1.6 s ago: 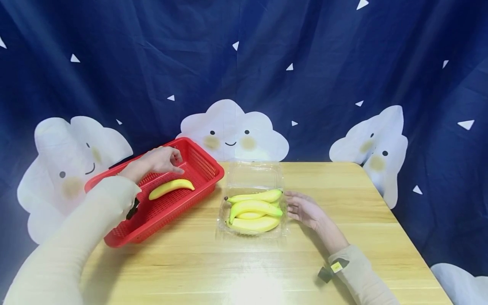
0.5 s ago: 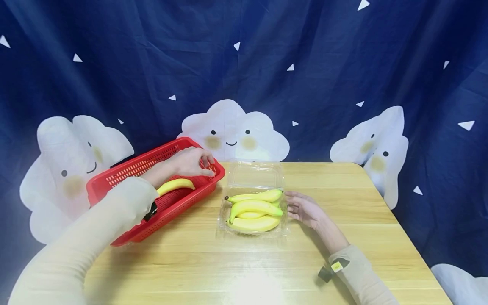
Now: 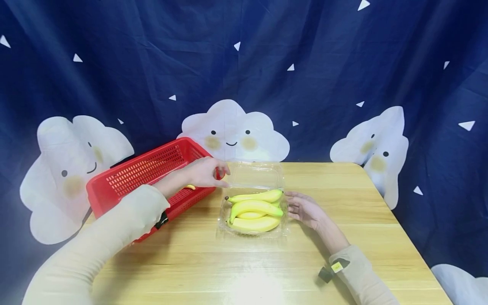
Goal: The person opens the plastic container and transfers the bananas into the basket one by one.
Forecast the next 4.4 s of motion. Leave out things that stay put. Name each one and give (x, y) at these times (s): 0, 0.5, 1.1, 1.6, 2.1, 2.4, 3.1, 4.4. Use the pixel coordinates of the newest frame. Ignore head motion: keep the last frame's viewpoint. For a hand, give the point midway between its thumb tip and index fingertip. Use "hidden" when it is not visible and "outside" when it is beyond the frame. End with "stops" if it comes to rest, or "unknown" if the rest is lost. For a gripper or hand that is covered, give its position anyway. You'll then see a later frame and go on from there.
yellow banana with green stem: (255, 207) (255, 207) (255, 207) (255, 206) (255, 206) (255, 205) (250, 203) (237, 198)
left hand: (226, 182) (241, 195) (249, 205) (251, 207) (252, 207) (251, 207) (245, 205) (231, 200)

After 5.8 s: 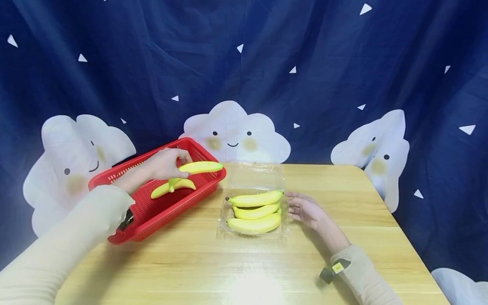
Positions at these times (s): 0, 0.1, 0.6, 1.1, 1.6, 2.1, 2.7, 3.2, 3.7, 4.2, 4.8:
yellow banana with green stem: (193, 168) (190, 167) (184, 170) (182, 172) (181, 180) (177, 188) (176, 190) stops
left hand: (188, 171) (185, 170) (178, 172) (175, 176) (175, 183) (175, 190) (173, 191) (174, 191) (180, 181) (190, 174) (202, 172)

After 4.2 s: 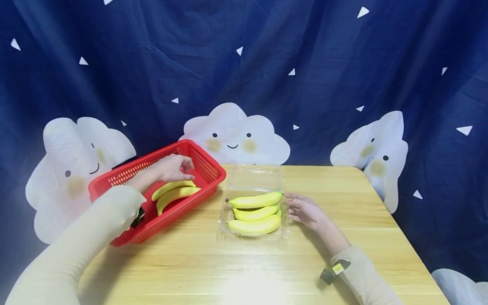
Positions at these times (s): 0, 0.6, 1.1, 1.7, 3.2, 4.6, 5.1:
left hand: (190, 175) (202, 174) (215, 179) (226, 184) (247, 201) stops

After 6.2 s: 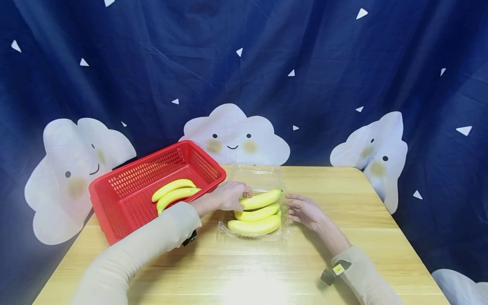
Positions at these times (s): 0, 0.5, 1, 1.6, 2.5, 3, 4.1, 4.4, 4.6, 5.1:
large yellow banana with dark tips: (256, 202) (254, 201) (255, 203) (256, 208) (252, 203) (246, 196) (216, 176) (202, 171) (197, 172) (192, 172)
left hand: (246, 205) (244, 203) (243, 206) (243, 210) (240, 206) (232, 199) (203, 180) (191, 175) (185, 176) (178, 177)

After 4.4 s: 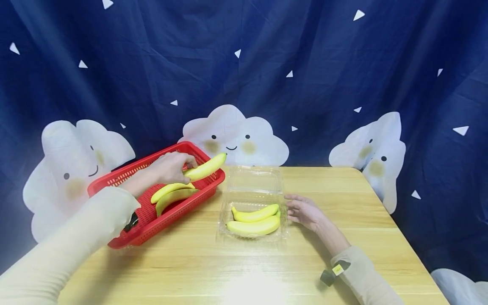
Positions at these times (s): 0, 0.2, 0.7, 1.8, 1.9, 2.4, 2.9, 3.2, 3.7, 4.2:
large yellow banana with dark tips: (201, 172) (196, 173) (190, 173) (175, 176) (174, 176) (172, 176) stops
left hand: (190, 176) (184, 177) (177, 178) (163, 179) (162, 180) (161, 180) stops

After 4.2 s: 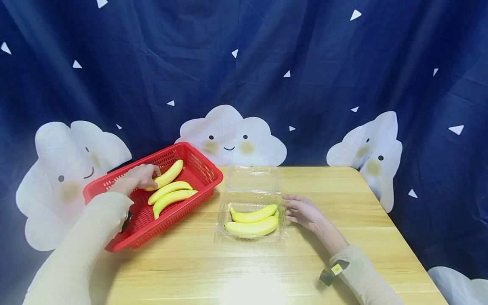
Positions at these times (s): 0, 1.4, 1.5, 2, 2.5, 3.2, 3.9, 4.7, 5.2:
left hand: (155, 182) (182, 166) (185, 166) (206, 173) (224, 182) (244, 201) (246, 216) stops

